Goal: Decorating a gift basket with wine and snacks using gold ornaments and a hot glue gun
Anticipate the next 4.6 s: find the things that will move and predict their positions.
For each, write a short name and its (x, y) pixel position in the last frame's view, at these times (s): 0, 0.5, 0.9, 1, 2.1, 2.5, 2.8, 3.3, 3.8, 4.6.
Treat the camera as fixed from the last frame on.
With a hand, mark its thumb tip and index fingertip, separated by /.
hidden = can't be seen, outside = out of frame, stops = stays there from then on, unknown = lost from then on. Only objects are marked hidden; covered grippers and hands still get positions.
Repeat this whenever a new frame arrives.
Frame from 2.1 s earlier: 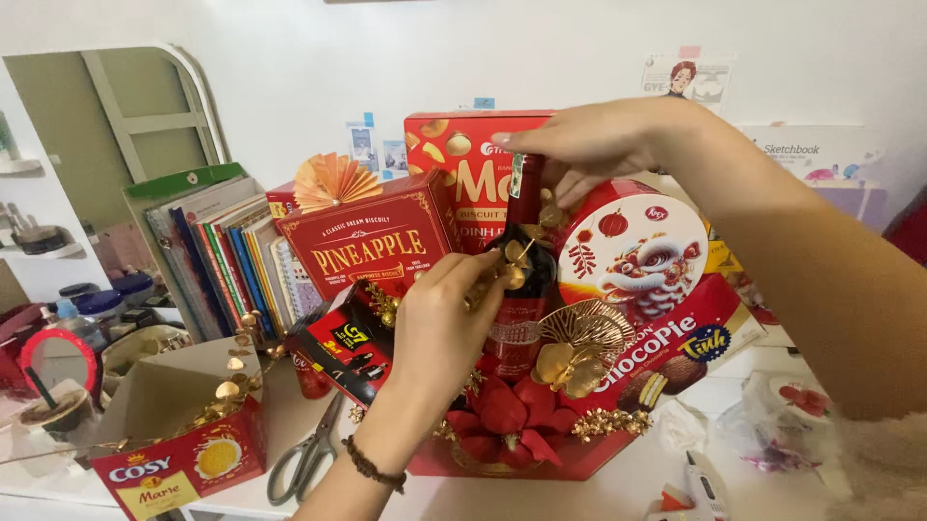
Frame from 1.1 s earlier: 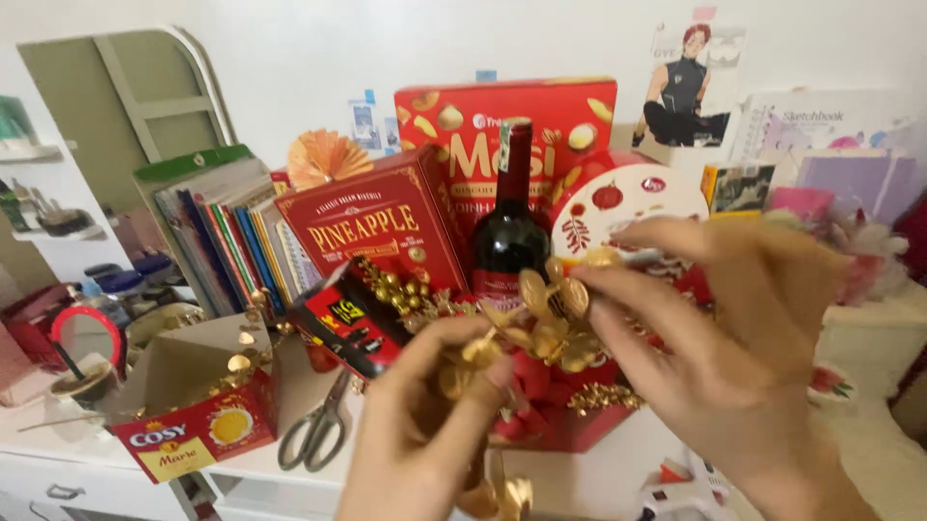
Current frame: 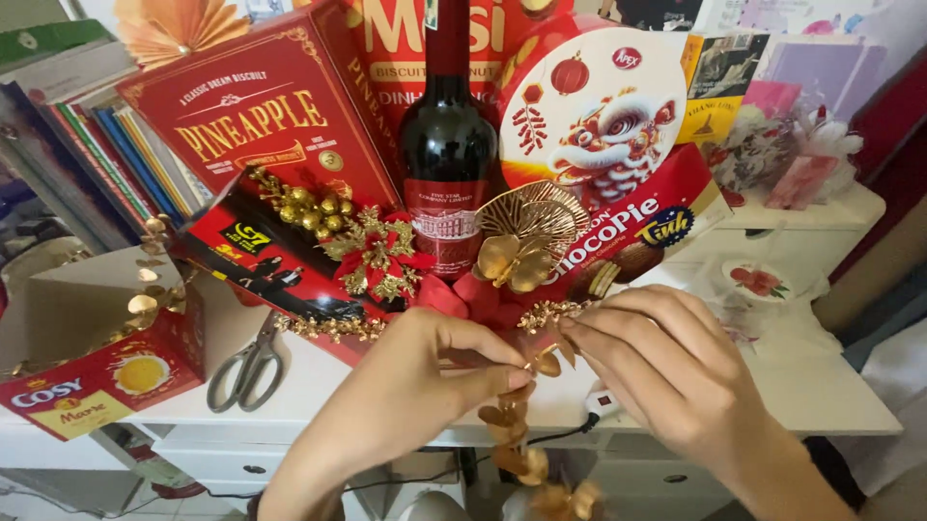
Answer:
gold eucalyptus leaf sprig: (521, 388) (536, 419) (509, 419) (510, 426) (506, 426) (527, 421) (518, 443) (509, 444) (550, 382) (571, 353)
left hand: (529, 380)/(538, 379) (537, 409)/(542, 407) (506, 410)/(517, 416) (511, 411)/(521, 416) (494, 426)/(506, 427) (455, 376)/(484, 368) (504, 414)/(524, 456) (499, 418)/(498, 444) (571, 460)/(550, 393) (523, 405)/(524, 358)
right hand: (570, 348)/(570, 322) (564, 362)/(557, 346) (546, 407)/(533, 352) (536, 391)/(526, 370) (545, 422)/(551, 292) (573, 424)/(550, 379) (561, 422)/(540, 375) (593, 377)/(545, 399) (630, 362)/(583, 343) (705, 349)/(667, 408)

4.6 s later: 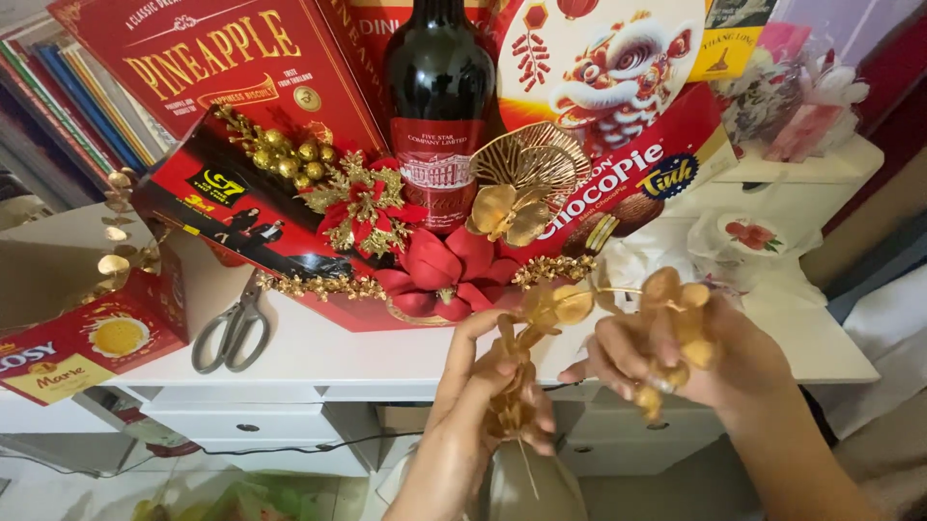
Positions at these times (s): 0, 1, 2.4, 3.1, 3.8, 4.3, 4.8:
gold eucalyptus leaf sprig: (568, 307) (533, 389) (558, 459) (524, 437) (514, 420) (532, 356) (544, 406)
left hand: (516, 361)/(516, 313) (521, 463)/(508, 367) (534, 488)/(541, 499) (520, 432)/(523, 453) (513, 405)/(522, 417) (309, 337)/(295, 276) (527, 514)/(454, 367)
right hand: (714, 298)/(670, 361) (591, 321)/(585, 332) (628, 421)/(598, 404) (555, 394)/(543, 380) (540, 366)/(548, 373) (609, 303)/(592, 281) (583, 406)/(578, 400)

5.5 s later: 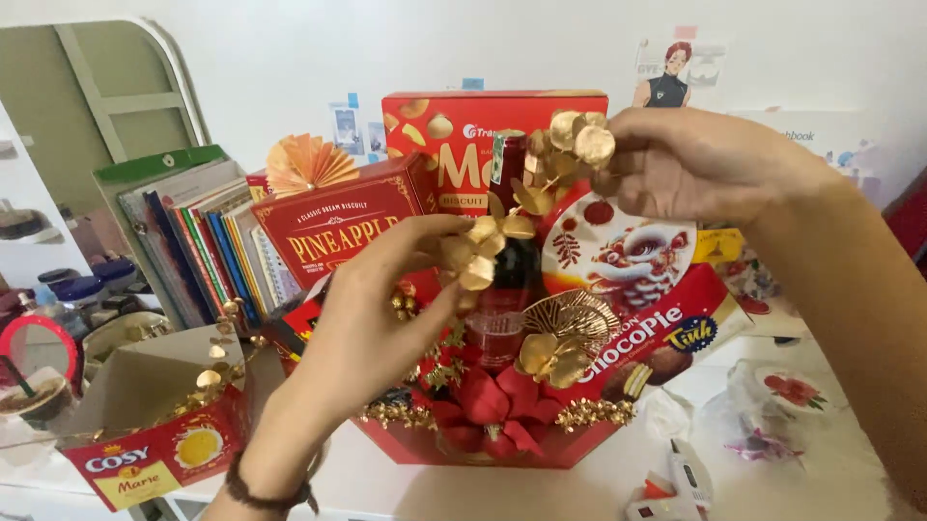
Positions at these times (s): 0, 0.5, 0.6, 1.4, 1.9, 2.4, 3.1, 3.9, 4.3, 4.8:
gold eucalyptus leaf sprig: (514, 224) (510, 239) (511, 245) (512, 236) (511, 238) (509, 233) (548, 290) outside outside outside
left hand: (456, 288)/(469, 225) (454, 298)/(466, 251) (451, 303)/(465, 258) (504, 264)/(471, 254) (511, 269)/(497, 225) (503, 258)/(489, 224) (520, 343)/(507, 304) outside outside outside
right hand: (599, 138)/(626, 143) (548, 180)/(557, 203) (552, 189)/(555, 204) (542, 182)/(536, 189) (530, 186)/(518, 181) (527, 173)/(507, 167) (662, 264)/(692, 176) (646, 490)/(620, 519) outside outside

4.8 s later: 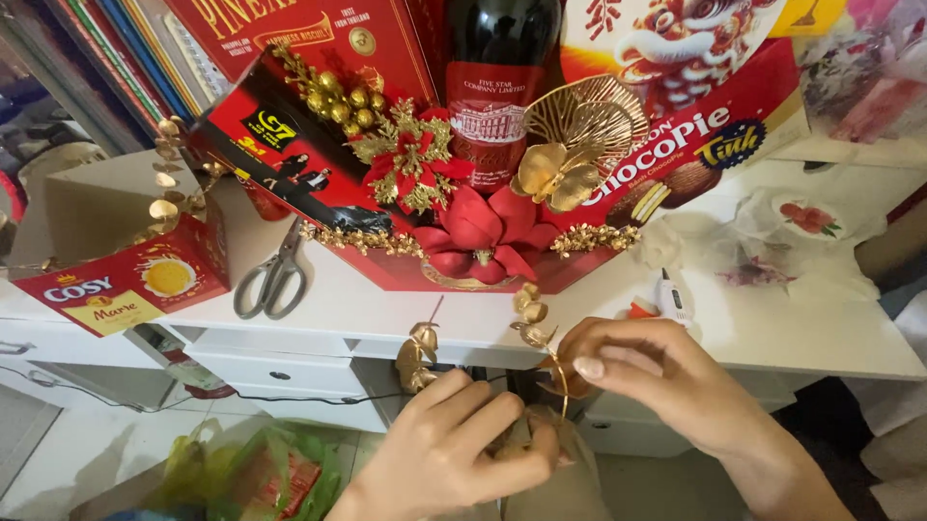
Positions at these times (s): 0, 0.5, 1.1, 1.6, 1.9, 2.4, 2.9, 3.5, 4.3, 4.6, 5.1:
gold eucalyptus leaf sprig: (553, 405) (559, 411) (552, 396) (547, 388) (558, 394) (556, 401) (546, 401) (559, 390) (579, 330) (566, 273) outside
left hand: (548, 426)/(540, 437) (581, 442)/(576, 440) (562, 407)/(549, 435) (564, 410)/(566, 424) (565, 415)/(567, 430) (569, 427)/(566, 445) (560, 417)/(562, 428) (571, 420)/(563, 437) (585, 401)/(588, 374) (575, 353)/(580, 326) outside
right hand: (574, 374)/(565, 377) (567, 377)/(558, 376) (568, 386)/(560, 360) (569, 384)/(561, 369) (570, 386)/(547, 370) (560, 388)/(556, 380) (554, 379)/(547, 366) (562, 358)/(536, 347) (582, 266)/(553, 254) (580, 223)/(544, 212) outside

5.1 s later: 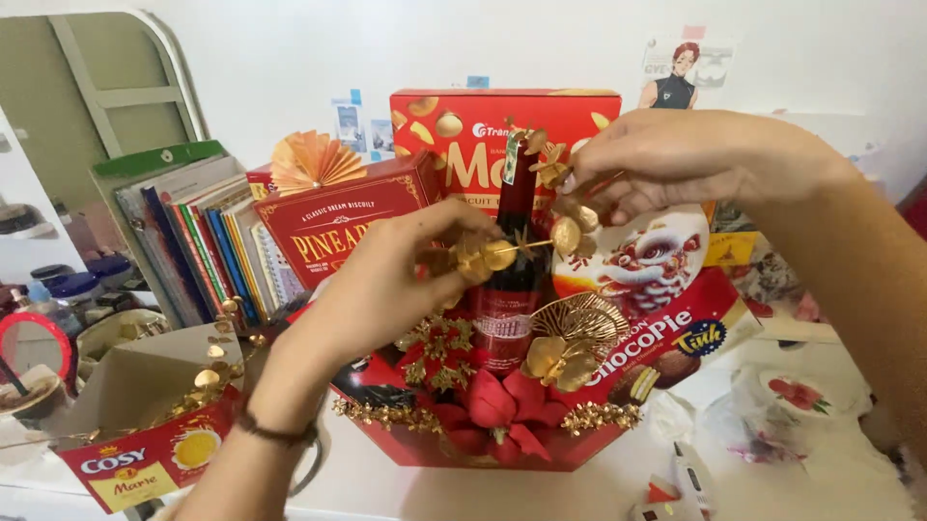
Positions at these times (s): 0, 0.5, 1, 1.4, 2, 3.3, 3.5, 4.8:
gold eucalyptus leaf sprig: (529, 243) (537, 232) (542, 243) (545, 225) (540, 225) (522, 233) (526, 230) (521, 196)
left hand: (474, 283)/(499, 241) (496, 253)/(507, 233) (501, 289)/(507, 246) (499, 277)/(521, 238) (504, 279)/(520, 247) (491, 206)/(491, 197) (507, 181)/(494, 167) (548, 202)/(443, 164)
right hand: (567, 179)/(589, 195) (580, 178)/(587, 199) (546, 197)/(563, 193) (541, 180)/(524, 165) (542, 154)/(542, 191) (550, 191)/(532, 165) (550, 195)/(534, 166) (568, 158)/(547, 165)

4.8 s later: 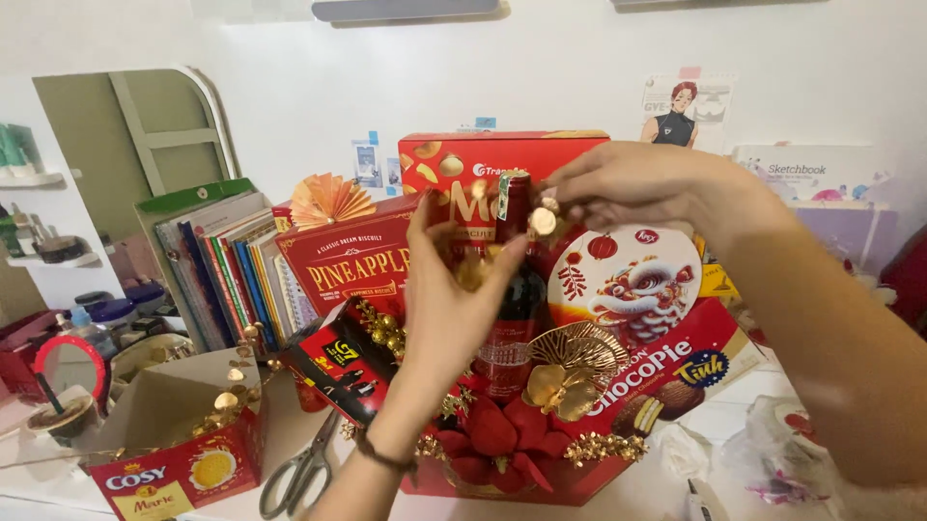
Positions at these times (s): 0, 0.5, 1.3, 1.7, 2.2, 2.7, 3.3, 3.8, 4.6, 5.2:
gold eucalyptus leaf sprig: (507, 234) (603, 367) (609, 480) (641, 500) (580, 430) (557, 325) (524, 253) (514, 255) (500, 263) (520, 283)
left hand: (524, 241)/(435, 206) (576, 393)/(570, 386) (580, 501)/(572, 519) outside (576, 495)/(568, 499) (536, 360)/(524, 359) (473, 312)/(484, 261) (453, 300)/(470, 257) (441, 305)/(456, 269) (459, 315)/(472, 295)
right hand: (552, 199)/(534, 205) (688, 326)/(640, 320) (650, 447)/(638, 427) (633, 478)/(664, 455) (599, 377)/(598, 378) (605, 284)/(599, 274) (572, 203)/(572, 215) (562, 212)/(564, 223) (559, 208)/(562, 227) (571, 230)/(576, 239)

